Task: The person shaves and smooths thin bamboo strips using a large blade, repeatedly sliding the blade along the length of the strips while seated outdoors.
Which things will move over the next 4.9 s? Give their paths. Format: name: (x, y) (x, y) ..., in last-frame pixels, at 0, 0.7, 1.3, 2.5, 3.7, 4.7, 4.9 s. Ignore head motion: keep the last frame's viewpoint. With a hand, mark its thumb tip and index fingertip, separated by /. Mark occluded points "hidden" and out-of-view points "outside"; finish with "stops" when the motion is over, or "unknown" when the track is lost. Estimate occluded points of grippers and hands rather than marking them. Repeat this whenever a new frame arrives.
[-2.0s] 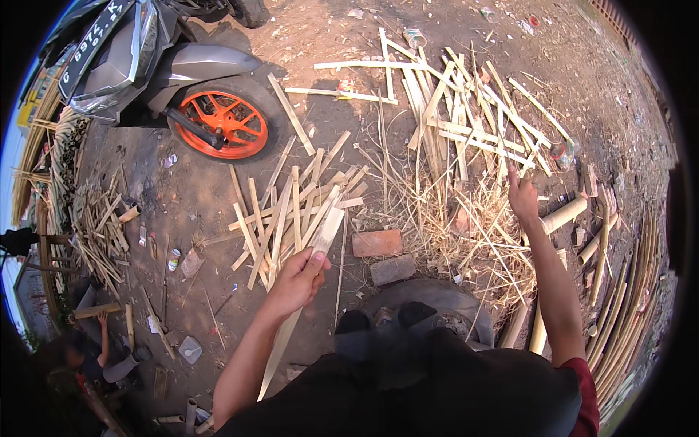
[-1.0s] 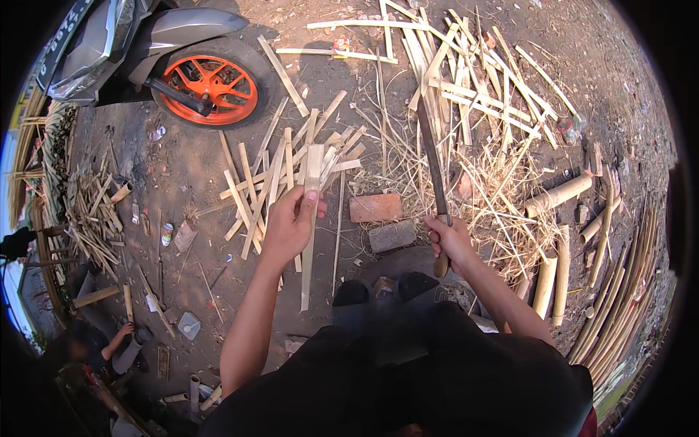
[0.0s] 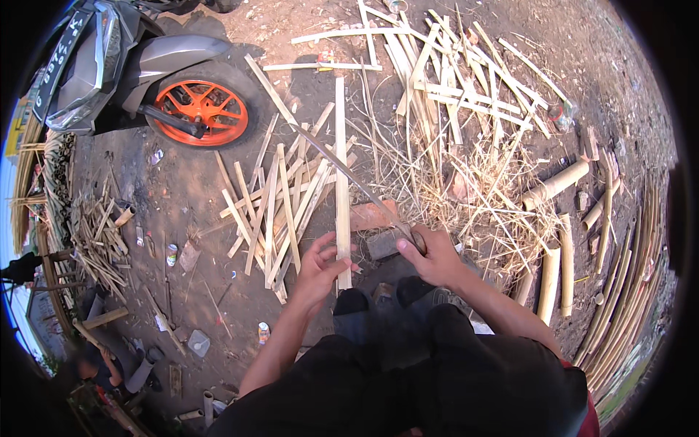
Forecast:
large machete with wooden handle: (358, 184) (343, 267) (424, 129) (521, 103) (524, 147) (474, 139) (465, 133)
flat pale bamboo strip: (342, 186) (379, 175) (390, 221) (358, 183) (369, 191) (424, 197) (421, 185)
left hand: (349, 257)/(346, 240) (380, 290)/(378, 276) (366, 334)/(354, 323) (334, 314)/(319, 317) (307, 301)/(306, 326) (352, 294)/(358, 302) (361, 268)/(363, 287)
right hand: (398, 247)/(412, 247) (377, 282)/(402, 269) (443, 154)/(460, 170) (528, 131)/(533, 137) (525, 163)/(533, 177) (436, 182)/(438, 191) (443, 167)/(438, 186)

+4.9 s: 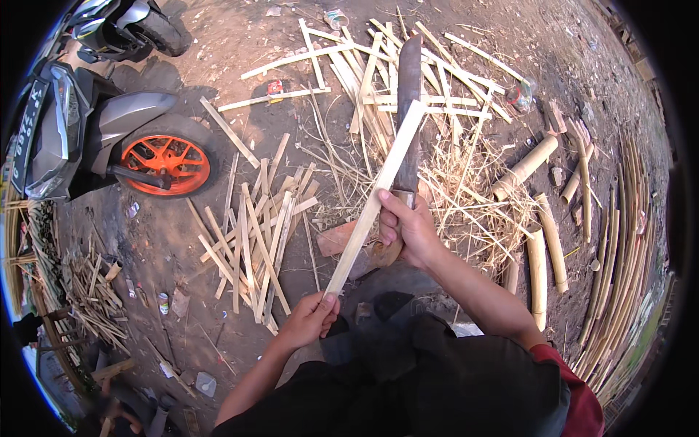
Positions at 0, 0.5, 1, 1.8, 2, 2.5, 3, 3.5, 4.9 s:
large machete with wooden handle: (407, 147) (322, 247) (436, 138) (369, 143) (401, 160) (349, 200) (356, 192) (340, 201) (415, 217)
flat pale bamboo strip: (374, 208) (351, 223) (241, 230) (311, 270) (331, 265) (311, 270) (313, 258) (315, 273) (259, 244)
left hand: (331, 295)/(338, 312) (322, 296)/(323, 320) (264, 267)/(276, 267) (290, 288)/(280, 278) (311, 299)/(306, 305) (305, 305)/(307, 328) (295, 290)/(314, 303) (299, 312)/(310, 319) (253, 303)/(237, 294)
right hand: (390, 187)/(389, 206) (370, 257)/(393, 245) (452, 173)/(454, 201) (389, 230)/(398, 230) (399, 191)/(413, 200) (396, 205)/(416, 200) (403, 228)/(419, 229) (390, 215)/(413, 214) (431, 246)/(447, 253)

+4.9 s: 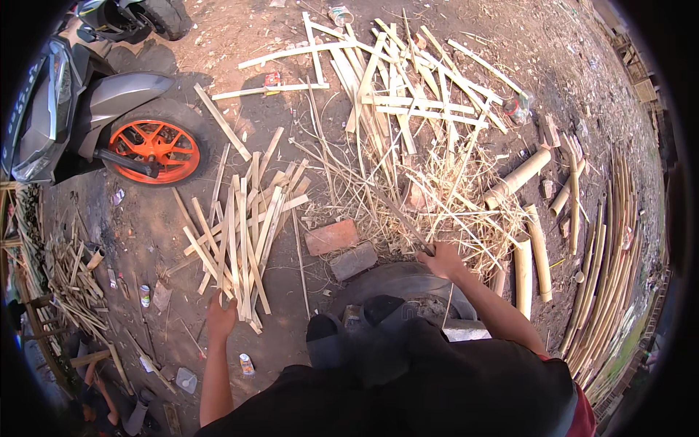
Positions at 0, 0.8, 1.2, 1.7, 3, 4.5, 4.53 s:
large machete with wooden handle: (402, 221) (421, 128) (438, 198) (446, 206) (429, 199) (433, 232) (433, 228)
flat pale bamboo strip: (433, 114) (433, 114) (437, 140) (435, 140) (443, 118) (328, 111) (322, 114)
left hand: (233, 304)/(217, 293) (237, 343)/(227, 333) (233, 338)/(222, 325) (232, 299)/(225, 279) (290, 238)/(279, 224) (300, 138)/(296, 135) (295, 132)/(291, 127)
right hand: (417, 250)/(432, 258) (433, 146)/(437, 143) (460, 217)/(461, 217) (454, 218)/(449, 229) (438, 219)/(435, 233) (434, 261)/(436, 271) (434, 257)/(435, 267)

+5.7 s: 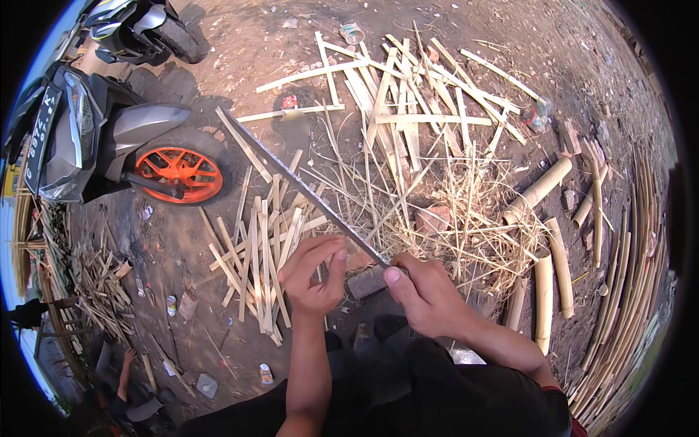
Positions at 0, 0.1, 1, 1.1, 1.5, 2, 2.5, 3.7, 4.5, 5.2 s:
large machete with wooden handle: (322, 205) (321, 208) (313, 223) (315, 222) (320, 219) (347, 246) (378, 267) (376, 218) (341, 203) (324, 207)
flat pale bamboo strip: (352, 251) (353, 254) (356, 253) (357, 252) (368, 248) (366, 256) (380, 317) (360, 236) (357, 236) (367, 248)
left hand: (339, 249)/(336, 241) (341, 251)/(338, 242) (340, 254)/(339, 247) (341, 254)/(340, 248) (297, 241)/(282, 206) (352, 167)/(361, 118) (339, 343)/(351, 325) (350, 250)/(354, 208) (336, 237)/(333, 228) (342, 250)/(343, 250)
right hand: (391, 268)/(397, 284) (390, 267)/(396, 287) (382, 277)/(391, 283) (382, 277)/(392, 283) (386, 276)/(398, 281) (381, 275)/(397, 269) (401, 287)/(413, 301) (395, 277)/(398, 284) (392, 272)/(390, 275) (374, 265)/(383, 278)

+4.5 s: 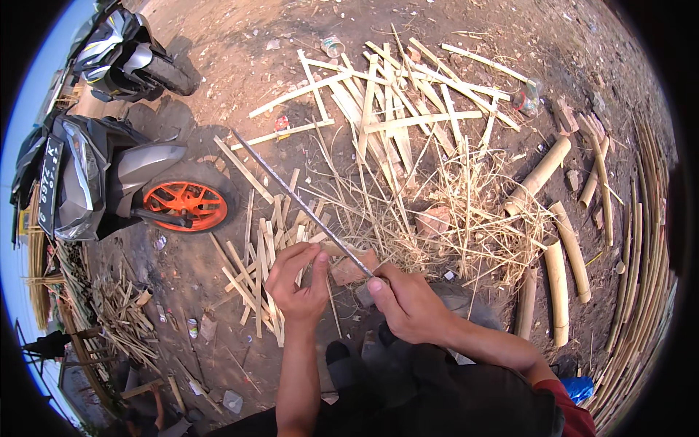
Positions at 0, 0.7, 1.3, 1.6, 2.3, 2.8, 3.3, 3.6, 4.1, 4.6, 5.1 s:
large machete with wooden handle: (319, 223) (305, 228) (317, 224) (319, 231) (330, 228) (384, 212) (313, 200) (324, 221) (351, 222) (335, 253) (304, 241)
flat pale bamboo strip: (339, 251) (346, 263) (353, 260) (356, 256) (355, 251) (342, 249) (339, 251) (342, 253) (342, 249) (319, 258) (315, 264)
left hand: (321, 254)/(315, 246) (327, 265)/(326, 265) (332, 262)/(335, 262) (339, 262)/(338, 264) (337, 256)/(335, 257) (319, 251)/(311, 246) (318, 257)/(313, 249) (317, 256)/(312, 249) (321, 252)/(316, 245) (301, 257)/(292, 248) (281, 267)/(275, 261)
right hand: (371, 283)/(375, 284) (356, 277)/(369, 288) (368, 276)/(375, 278) (363, 276)/(381, 280) (366, 275)/(382, 279) (409, 247)/(419, 263) (358, 264)/(370, 273) (362, 264)/(375, 271) (379, 256)/(386, 273) (372, 282)/(383, 287) (342, 278)/(352, 286)

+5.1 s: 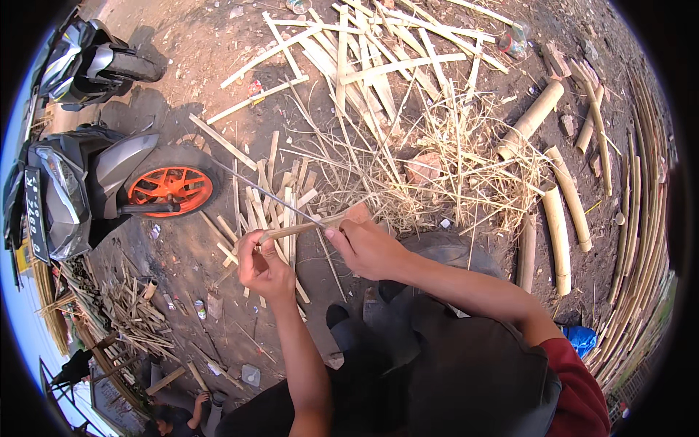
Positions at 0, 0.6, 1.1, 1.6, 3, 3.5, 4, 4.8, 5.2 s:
large machete with wooden handle: (286, 205) (276, 211) (322, 224) (363, 213) (284, 232) (333, 222) (331, 230) (335, 214) (369, 217)
flat pale bamboo strip: (300, 228) (293, 231) (280, 238) (288, 240) (305, 248) (318, 240) (311, 242) (312, 230) (305, 238)
left hand: (265, 237)/(258, 232) (264, 238)/(261, 237) (254, 244)/(254, 241) (260, 250)/(254, 242) (261, 262)/(281, 276) (277, 254)/(298, 271) (264, 252)/(288, 267) (255, 234)/(283, 249) (249, 240)/(275, 260)
right hand: (330, 239)/(343, 246) (328, 245)/(346, 249) (359, 238)/(374, 243) (386, 224)/(399, 233) (335, 248)/(352, 257) (367, 234)/(387, 244) (367, 247)/(384, 258) (367, 234)/(381, 252) (384, 229)/(403, 244)

